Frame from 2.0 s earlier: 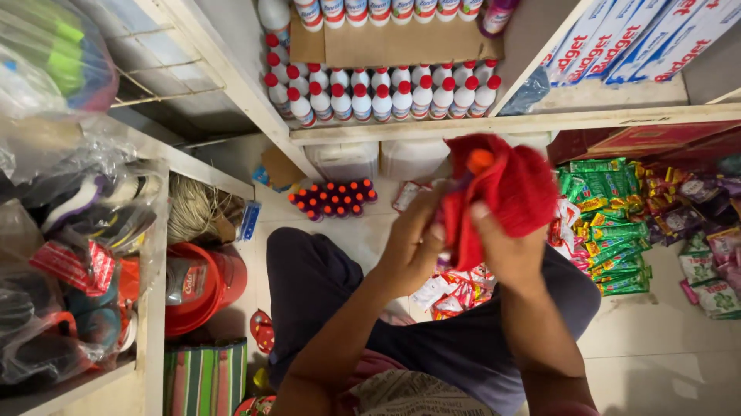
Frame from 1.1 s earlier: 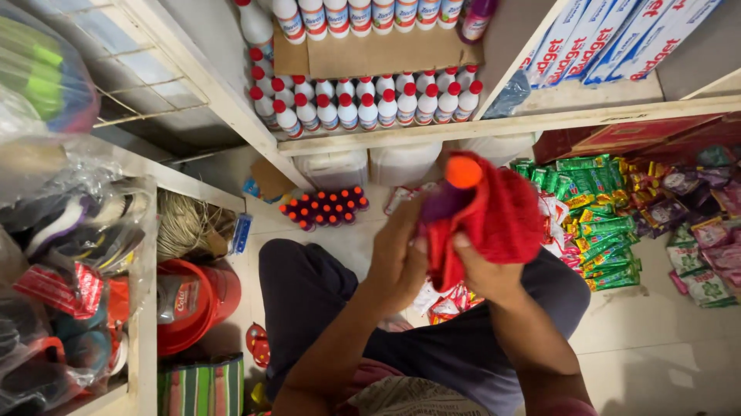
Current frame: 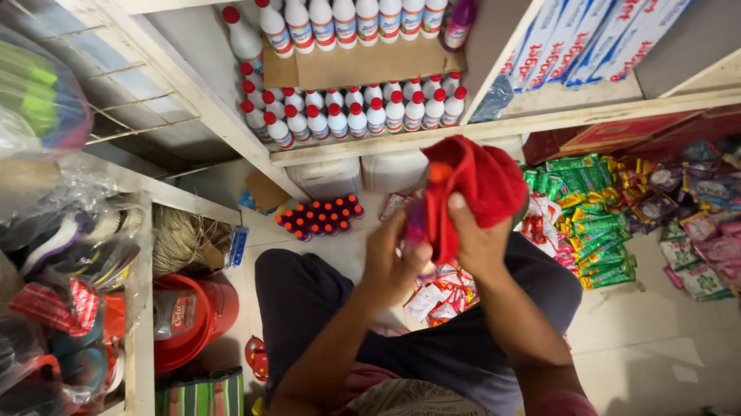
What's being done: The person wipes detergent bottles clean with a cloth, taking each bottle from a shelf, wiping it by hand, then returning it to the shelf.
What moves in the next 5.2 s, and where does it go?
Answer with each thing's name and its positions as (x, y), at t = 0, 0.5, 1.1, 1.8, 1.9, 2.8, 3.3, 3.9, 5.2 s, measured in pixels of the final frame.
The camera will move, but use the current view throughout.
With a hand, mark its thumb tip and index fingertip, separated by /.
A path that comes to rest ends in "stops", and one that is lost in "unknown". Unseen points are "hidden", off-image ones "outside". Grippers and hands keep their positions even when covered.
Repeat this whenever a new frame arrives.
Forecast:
red cloth: (478, 188) (527, 143) (556, 140) (563, 137) (563, 137) (557, 153) (443, 223) (417, 233) (391, 176)
purple bottle with orange cap: (424, 210) (409, 162) (427, 38) (426, 30) (426, 30) hidden hidden hidden (443, 19)
purple bottle with orange cap: hidden hidden hidden hidden hidden hidden (302, 208) (303, 222) (341, 183)
left hand: (424, 242)/(425, 204) (433, 188)/(409, 156) (437, 60)/(420, 28) (429, 49)/(419, 29) (428, 49)/(418, 30) unknown
right hand: (451, 197)/(461, 163) (512, 137)/(515, 125) (558, 126)/(557, 118) (569, 123)/(570, 109) (570, 123)/(570, 108) (567, 144)/(564, 123) (438, 244)/(448, 211) (407, 247)/(413, 216) (386, 204)/(397, 135)

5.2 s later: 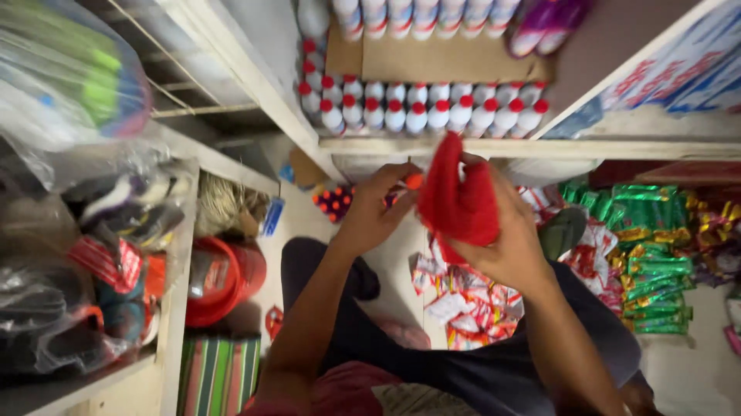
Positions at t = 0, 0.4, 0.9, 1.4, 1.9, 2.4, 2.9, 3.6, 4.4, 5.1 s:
red cloth: (459, 201) (587, 216) (522, 246) (529, 236) (547, 229) (493, 231) (539, 224) (586, 264) (541, 251) (549, 289)
purple bottle with orange cap: (402, 191) (522, 219) (516, 184) (482, 230) (476, 244) (448, 219) (465, 260) (484, 297) (497, 246) (507, 271)
left hand: (413, 198)/(415, 173) (499, 233)/(500, 193) (474, 214)/(489, 184) (447, 264)/(465, 243) (446, 270)/(455, 245) (418, 257)/(431, 230) (438, 274)/(452, 257) (446, 305)/(470, 275) (458, 306)/(455, 258) (458, 326)/(468, 256)
right hand: (447, 226)/(474, 161) (539, 231)/(576, 190) (480, 241)/(524, 204) (495, 255)/(530, 212) (499, 251)/(538, 210) (453, 255)/(496, 208) (513, 250)/(545, 203) (557, 282)/(583, 232) (510, 269)/(525, 232) (495, 302)/(534, 247)

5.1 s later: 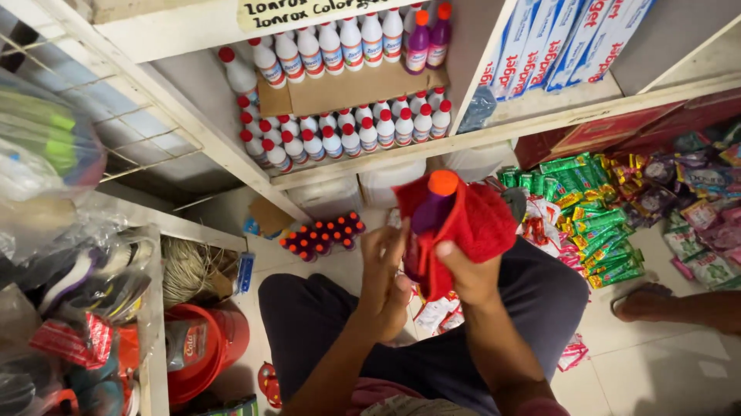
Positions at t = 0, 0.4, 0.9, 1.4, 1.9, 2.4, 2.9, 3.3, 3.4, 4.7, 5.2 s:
red cloth: (469, 229) (445, 250) (475, 260) (437, 274) (452, 238) (497, 254) (453, 263) (472, 259) (456, 259) (467, 261) (460, 282)
purple bottle with orange cap: (428, 220) (403, 222) (436, 239) (392, 219) (376, 229) (456, 249) (418, 214) (432, 239) (418, 229) (429, 237) (412, 257)
left hand: (401, 277)/(399, 221) (394, 238)/(395, 184) (422, 256)/(422, 202) (392, 233)/(369, 171) (350, 221)/(327, 157) (445, 274)/(448, 230) (404, 233)/(399, 188) (414, 260)/(422, 223) (403, 248)/(407, 209) (409, 263)/(416, 234) (411, 285)/(399, 231)
right hand: (430, 252)/(450, 200) (420, 265)/(420, 228) (435, 278)/(459, 228) (411, 278)/(434, 230) (424, 259)/(441, 227) (472, 271)/(476, 218) (416, 276)/(441, 226) (445, 272)/(453, 217) (430, 274)/(444, 218) (429, 276)/(452, 228) (429, 301)/(430, 232)

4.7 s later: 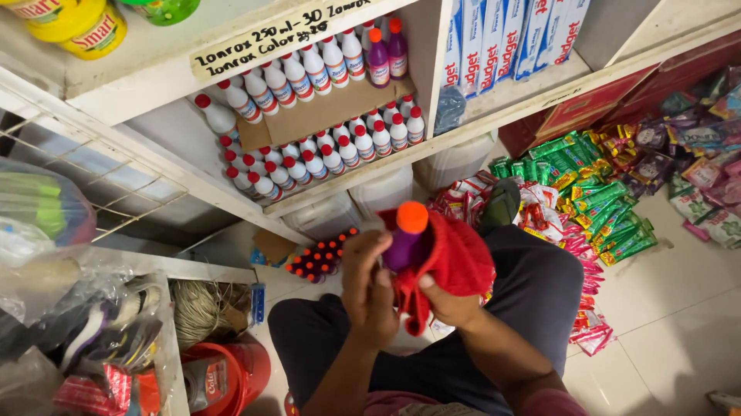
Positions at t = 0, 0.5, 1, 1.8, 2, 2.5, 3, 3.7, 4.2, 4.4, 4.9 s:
red cloth: (448, 259) (440, 281) (433, 269) (447, 259) (416, 271) (444, 254) (389, 272) (408, 266) (440, 223) (432, 225) (421, 252)
purple bottle with orange cap: (404, 243) (387, 265) (387, 263) (399, 257) (376, 238) (395, 250) (343, 230) (361, 214) (398, 294) (384, 271) (380, 235)
left hand: (385, 271)/(387, 242) (383, 292)/(368, 242) (381, 294)/(365, 250) (395, 287)/(375, 250) (370, 269)/(354, 231) (386, 279)/(377, 242) (328, 257)/(323, 221) (319, 244)/(327, 208) (382, 282)/(391, 262) (369, 270)/(377, 254) (338, 265)/(342, 232)
right hand: (414, 280)/(429, 230) (413, 304)/(407, 238) (401, 289)/(412, 239) (416, 278)/(419, 234) (393, 284)/(399, 242) (403, 276)/(418, 230) (365, 291)/(372, 254) (388, 282)/(389, 256) (426, 241)/(437, 200) (420, 251)/(438, 203) (397, 273)/(402, 234)

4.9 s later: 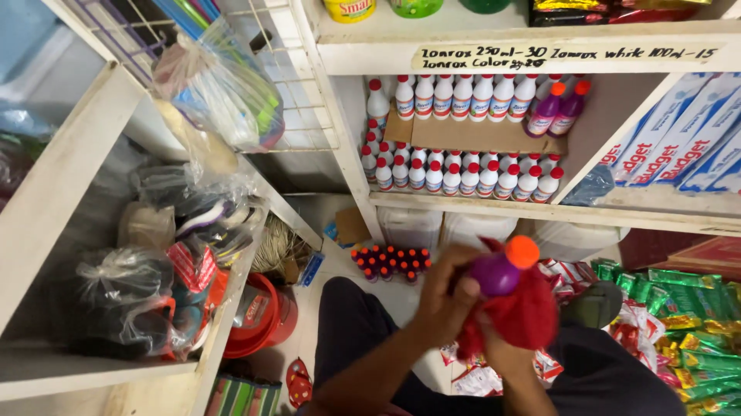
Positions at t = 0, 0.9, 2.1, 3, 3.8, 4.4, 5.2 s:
red cloth: (518, 310) (475, 316) (565, 292) (523, 317) (503, 303) (499, 314) (519, 306)
purple bottle with orange cap: (496, 274) (469, 266) (481, 313) (488, 284) (472, 266) (464, 319) (492, 273)
left hand: (462, 279)/(470, 252) (452, 279)/(461, 262) (481, 336)/(487, 297) (479, 307)/(486, 257) (490, 287)/(483, 223) (488, 275)/(478, 294) (488, 253)/(499, 237)
right hand: (482, 315)/(507, 283) (453, 316)/(491, 280) (551, 294)/(558, 266) (487, 324)/(508, 284) (469, 313)/(494, 277) (471, 344)/(477, 285) (482, 318)/(510, 270)

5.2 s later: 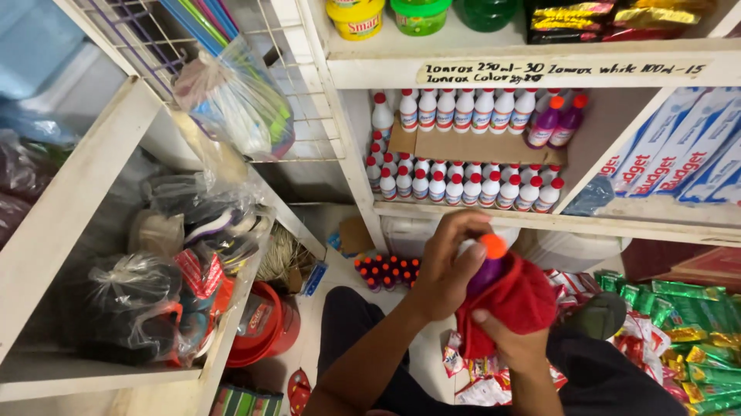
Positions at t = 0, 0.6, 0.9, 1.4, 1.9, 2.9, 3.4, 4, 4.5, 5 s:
red cloth: (514, 303) (490, 311) (496, 328) (527, 305) (533, 316) (539, 308) (496, 310) (543, 306) (487, 306) (506, 300)
purple bottle with orange cap: (485, 269) (464, 229) (471, 249) (456, 257) (494, 281) (494, 301) (477, 251) (497, 304) (465, 250) (473, 266)
left hand: (480, 248)/(491, 233) (453, 230)/(466, 196) (447, 244)/(474, 214) (436, 264)/(444, 225) (482, 297)/(486, 262) (487, 318)/(499, 285) (469, 267)/(472, 237) (486, 312)/(493, 288) (445, 258)/(446, 235) (476, 284)/(461, 249)
right hand: (477, 315)/(504, 268) (482, 298)/(500, 273) (470, 297)/(495, 275) (504, 311)/(529, 272) (496, 313)/(508, 287) (519, 312)/(527, 284) (464, 313)/(480, 278) (528, 308)/(527, 279) (463, 303)/(478, 267) (484, 300)/(495, 273)

